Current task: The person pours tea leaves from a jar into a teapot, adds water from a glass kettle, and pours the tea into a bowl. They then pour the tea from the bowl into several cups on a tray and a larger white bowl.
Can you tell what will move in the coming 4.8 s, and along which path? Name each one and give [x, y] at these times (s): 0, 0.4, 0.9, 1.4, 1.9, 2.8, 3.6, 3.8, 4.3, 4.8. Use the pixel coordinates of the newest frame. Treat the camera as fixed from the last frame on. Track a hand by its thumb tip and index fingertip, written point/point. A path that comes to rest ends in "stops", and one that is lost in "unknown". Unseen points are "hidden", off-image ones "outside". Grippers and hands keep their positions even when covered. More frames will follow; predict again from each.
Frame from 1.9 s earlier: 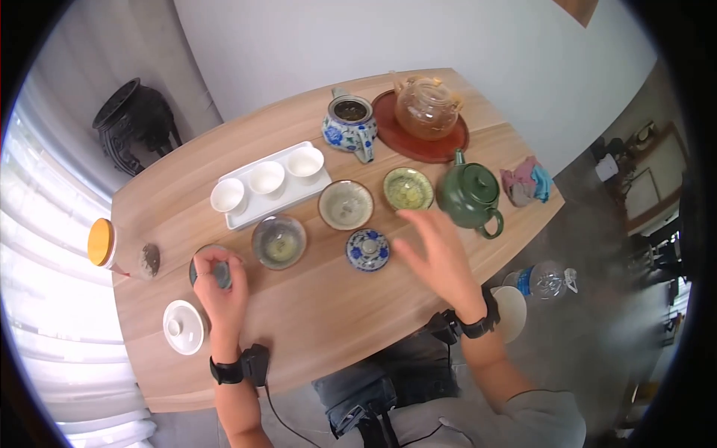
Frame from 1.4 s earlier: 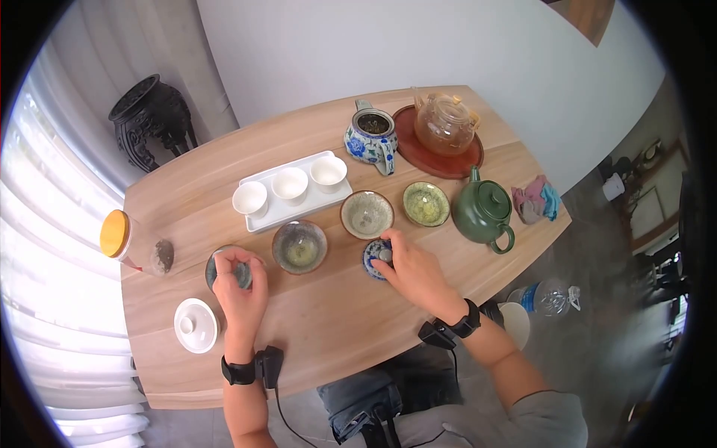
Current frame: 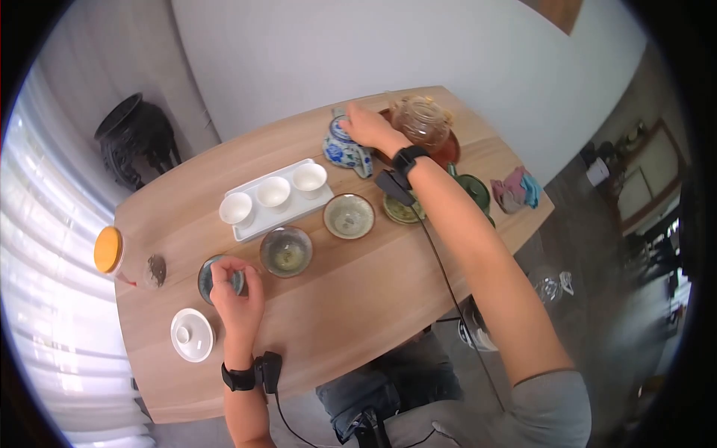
green teapot: [473, 194] [473, 194] [469, 205] [473, 234] [415, 290] [255, 295] [217, 296] [213, 299] [199, 299] [198, 302]
left hand: [248, 268]/[240, 266] [243, 266]/[240, 268] [255, 268]/[252, 269] [259, 271]/[257, 271] [309, 304]/[309, 285] [275, 319]/[277, 286] [250, 308]/[240, 272] [249, 308]/[238, 273] [240, 305]/[224, 270] [238, 307]/[222, 271]
right hand: [340, 123]/[349, 113] [474, 158]/[472, 146] [489, 216]/[480, 230] [496, 250]/[496, 273] [460, 303]/[467, 325] [311, 276]/[349, 294] [261, 260]/[302, 270] [260, 259]/[301, 269] [247, 249]/[289, 263] [233, 254]/[269, 267]

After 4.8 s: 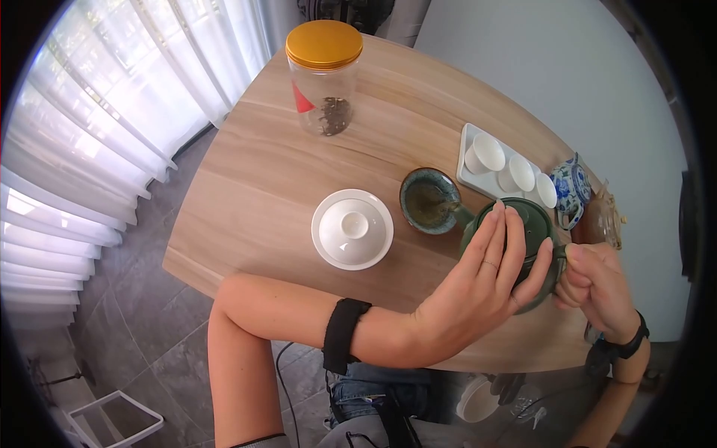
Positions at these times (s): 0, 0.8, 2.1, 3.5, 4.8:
green teapot: [513, 250] [525, 270] [574, 295] [575, 293] [597, 301]
left hand: [507, 277]/[542, 238] [525, 316]/[563, 292] [563, 320]/[596, 296] [574, 334]/[607, 309] [591, 322]/[616, 296]
right hand: [576, 243]/[593, 285] [576, 304]/[570, 336] [612, 305]/[614, 334] [608, 327]/[600, 354] [627, 309]/[628, 333]

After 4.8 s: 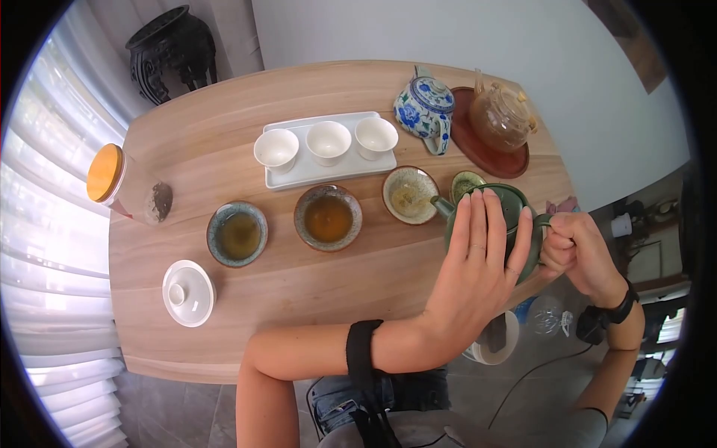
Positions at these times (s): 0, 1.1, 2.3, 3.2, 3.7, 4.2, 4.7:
green teapot: [493, 231] [489, 218] [545, 232] [548, 213] [547, 202] [542, 192] [540, 192]
left hand: [498, 261]/[522, 210] [494, 246]/[512, 192] [539, 253]/[562, 213] [541, 251]/[560, 187] [545, 236]/[550, 174] [546, 225]/[543, 162] [544, 221]/[542, 163]
right hand: [555, 217]/[578, 245] [547, 198]/[575, 228] [585, 222]/[597, 248] [580, 177]/[608, 201] [573, 162]/[604, 181] [565, 150]/[601, 171] [564, 154]/[599, 174]

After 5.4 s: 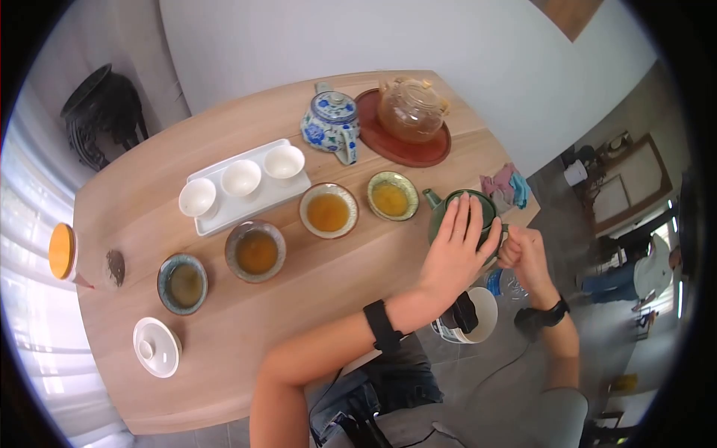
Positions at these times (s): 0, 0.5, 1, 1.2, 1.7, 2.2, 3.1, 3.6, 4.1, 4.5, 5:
blue and white teapot lid: [334, 106] [334, 106] [334, 106] [334, 106] [334, 106] [331, 105] [328, 103] [335, 103] [335, 103] [381, 94] [432, 237]
blue and white floral teapot: [330, 123] [330, 123] [330, 123] [330, 123] [330, 123] [330, 123] [330, 123] [330, 123] [332, 121] [366, 114] [409, 247]
green teapot: [465, 225] [473, 227] [464, 211] [457, 203] [451, 203] stops
white gaiwan bowl: [158, 347] [158, 347] [158, 347] [158, 347] [158, 347] [158, 347] [158, 347] [158, 347] [158, 347] [160, 339] [237, 347]
white gaiwan lid: [152, 348] [152, 348] [152, 348] [152, 348] [152, 348] [152, 348] [152, 348] [152, 348] [152, 348] [155, 342] [233, 350]
left hand: [476, 248]/[495, 216] [469, 256]/[496, 235] [463, 247]/[483, 217] [464, 247]/[482, 217] [446, 273]/[450, 233] [252, 298]/[240, 269] [199, 300]/[198, 286] [193, 302]/[193, 288] [135, 340]/[115, 320] [185, 362]/[128, 318] [251, 372]/[221, 324]
right hand: [513, 224]/[523, 251] [501, 246]/[500, 272] [489, 234]/[486, 255] [485, 226]/[479, 244] [486, 151]/[486, 135] [329, 102]/[336, 92] [329, 99]/[342, 90] [348, 126]/[344, 143] [350, 121]/[346, 133] [418, 127]/[413, 155] [462, 261]/[465, 288]

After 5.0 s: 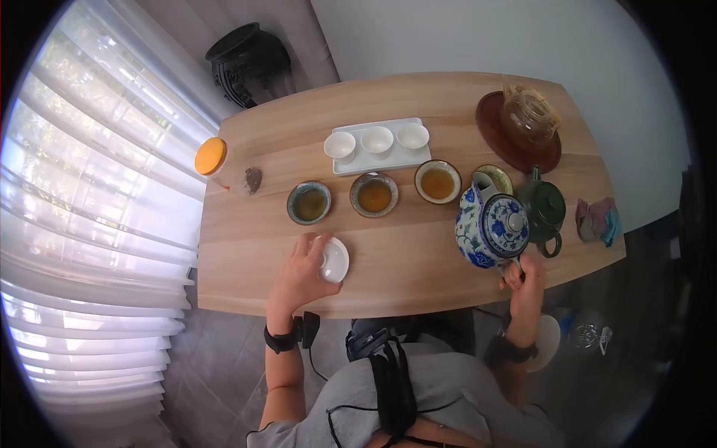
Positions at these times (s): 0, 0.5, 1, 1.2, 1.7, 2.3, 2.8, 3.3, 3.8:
blue and white teapot lid: [506, 224] [483, 249] [478, 243] [478, 243] [478, 243] [480, 249] [454, 249] [445, 240] [437, 240]
blue and white floral teapot: [491, 230] [472, 254] [468, 249] [469, 249] [470, 249] [472, 256] [461, 257] [464, 247] [461, 244]
white gaiwan bowl: [333, 261] [400, 249] [394, 249] stops
white gaiwan lid: [329, 260] [397, 247] [395, 247] [386, 243] [299, 248] stops
left hand: [334, 279]/[330, 235] [407, 274]/[401, 227] [397, 257]/[404, 236] [379, 249]/[384, 229] [297, 250]/[295, 236] [392, 272]/[397, 245] [439, 295]/[443, 276] [431, 295]/[432, 274] [425, 294]/[424, 278]
right hand: [524, 254]/[520, 279] [503, 273]/[500, 295] [499, 264]/[496, 285] [500, 264]/[494, 283] [499, 267]/[493, 280] [507, 265]/[506, 283] [493, 256]/[495, 268] [484, 244]/[493, 253] [476, 239]/[487, 247]

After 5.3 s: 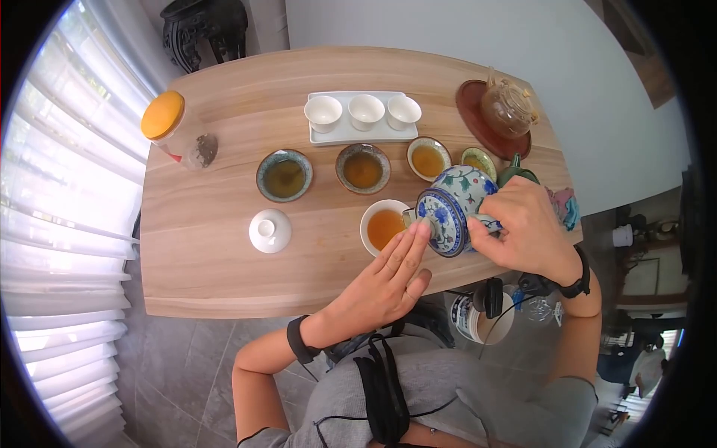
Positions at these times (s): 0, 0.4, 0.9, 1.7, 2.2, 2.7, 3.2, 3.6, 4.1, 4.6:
blue and white teapot lid: [440, 222] [435, 222] [415, 213] [486, 231] [506, 99] [459, 86] [456, 91] stops
blue and white floral teapot: [456, 207] [453, 204] [438, 192] [488, 242] [499, 114] [454, 98] stops
white gaiwan lid: [270, 231] [270, 231] [270, 231] [270, 231] [270, 231] [270, 231] [272, 233] [275, 235] [384, 228] [391, 229]
left hand: [418, 282]/[415, 270] [410, 282]/[406, 276] [401, 294]/[403, 278] [464, 291]/[472, 267] [274, 228]/[261, 208] [282, 250]/[263, 219] [281, 242]/[266, 224] [279, 240]/[268, 225] [398, 237]/[388, 216] [408, 237]/[402, 216]
right hand: [475, 226]/[496, 226] [467, 226]/[488, 229] [464, 244]/[486, 242] [507, 241]/[501, 250] [529, 132]/[518, 148] [473, 105]/[462, 114] [468, 111]/[460, 121] [495, 151]/[487, 148] [480, 179]/[475, 176] [475, 184]/[472, 179]

